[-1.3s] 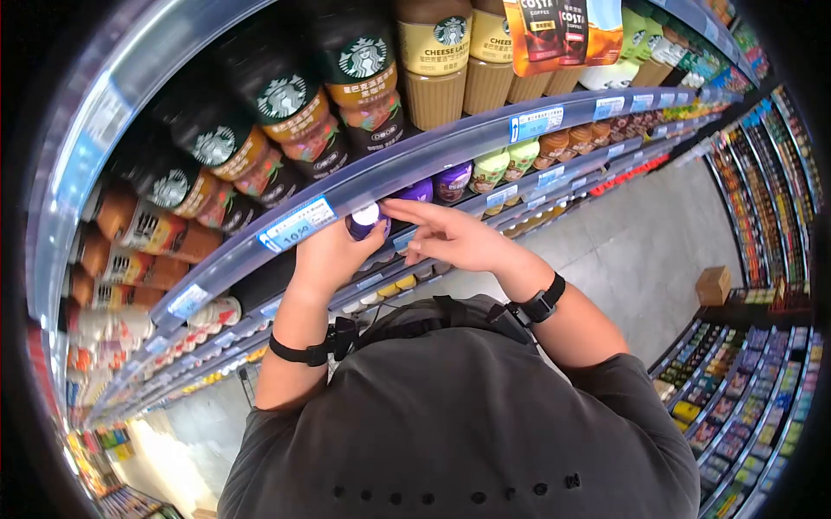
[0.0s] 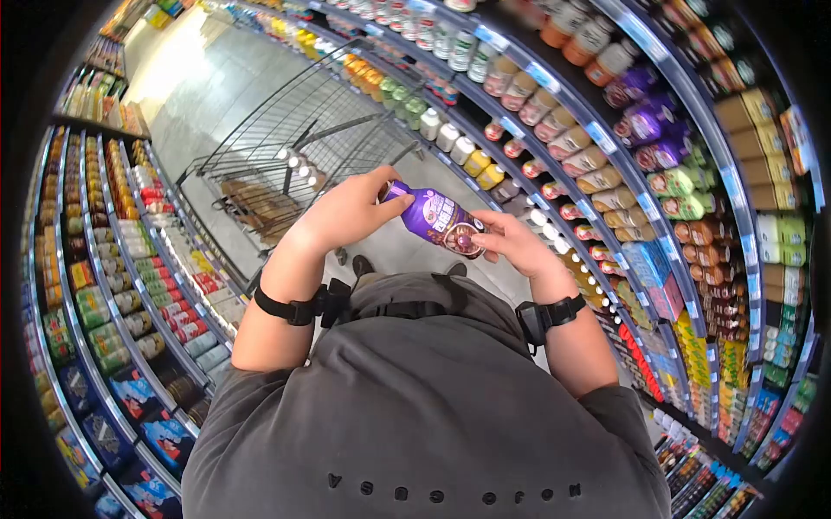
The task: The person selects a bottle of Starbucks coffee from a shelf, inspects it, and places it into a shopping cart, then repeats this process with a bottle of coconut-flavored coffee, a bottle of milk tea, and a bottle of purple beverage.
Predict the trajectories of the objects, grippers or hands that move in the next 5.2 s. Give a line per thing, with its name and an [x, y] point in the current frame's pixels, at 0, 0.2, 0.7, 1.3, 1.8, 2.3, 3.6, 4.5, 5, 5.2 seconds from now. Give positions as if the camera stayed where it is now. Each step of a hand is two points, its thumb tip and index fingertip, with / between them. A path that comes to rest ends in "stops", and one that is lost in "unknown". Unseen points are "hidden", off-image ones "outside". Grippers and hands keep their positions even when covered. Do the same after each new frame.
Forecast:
purple beverage bottle with white cap: [435, 218] [344, 211] [239, 227] [261, 184] [319, 168] [333, 174] stops
left hand: [407, 201]/[396, 192] [304, 203]/[304, 194] [209, 230]/[213, 226] [238, 188]/[237, 194] [312, 162]/[309, 162] [334, 175]/[327, 175] [212, 201]/[211, 192] [231, 198]/[232, 184] [399, 147]/[404, 127] [488, 148]/[491, 128]
right hand: [471, 238]/[460, 224] [375, 221]/[370, 213] [254, 215]/[261, 216] [272, 162]/[276, 171] [324, 163]/[332, 170] [333, 173]/[336, 181] [320, 138]/[319, 140] [428, 221]/[422, 211] [551, 279]/[545, 266] [589, 292]/[583, 278]

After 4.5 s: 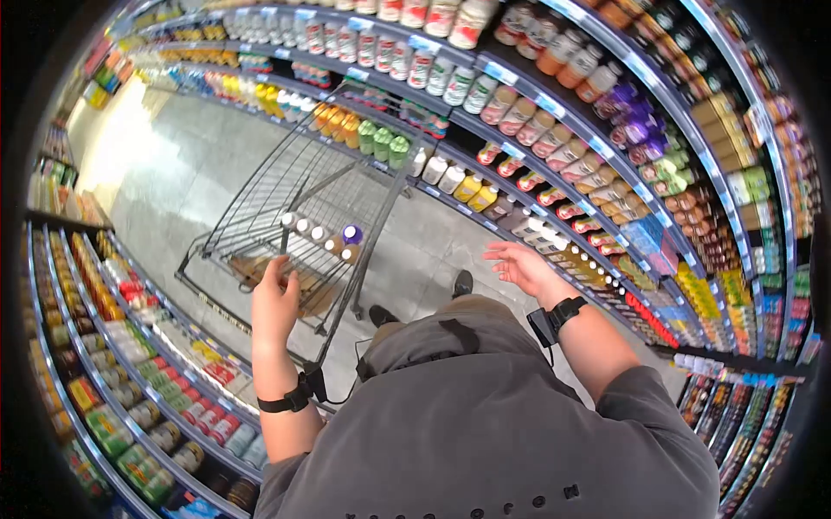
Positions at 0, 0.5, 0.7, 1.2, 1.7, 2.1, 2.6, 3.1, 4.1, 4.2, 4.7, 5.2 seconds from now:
purple beverage bottle with white cap: [635, 131] [635, 131] [635, 131] [635, 131] [635, 131] [636, 134] [638, 143] [595, 183] [315, 271] [313, 280] [315, 261] [326, 226]
left hand: [293, 275]/[286, 258] [482, 192]/[478, 172] [553, 181]/[548, 164] [591, 165]/[588, 150] [638, 128]/[635, 116] [653, 132]/[656, 121] [652, 149]/[658, 134] [637, 179]/[634, 158] [277, 277]/[271, 275] [277, 286]/[270, 284] [286, 263]/[279, 259] [315, 212]/[305, 215]
right hand: [501, 254]/[489, 246] [596, 273]/[586, 264] [621, 274]/[614, 264] [643, 239]/[635, 227] [656, 172]/[653, 152] [652, 157]/[655, 137] [655, 170]/[656, 143] [602, 219]/[586, 185] [332, 248]/[327, 255] [326, 255]/[323, 262] [318, 229]/[324, 247] [334, 213]/[335, 216]

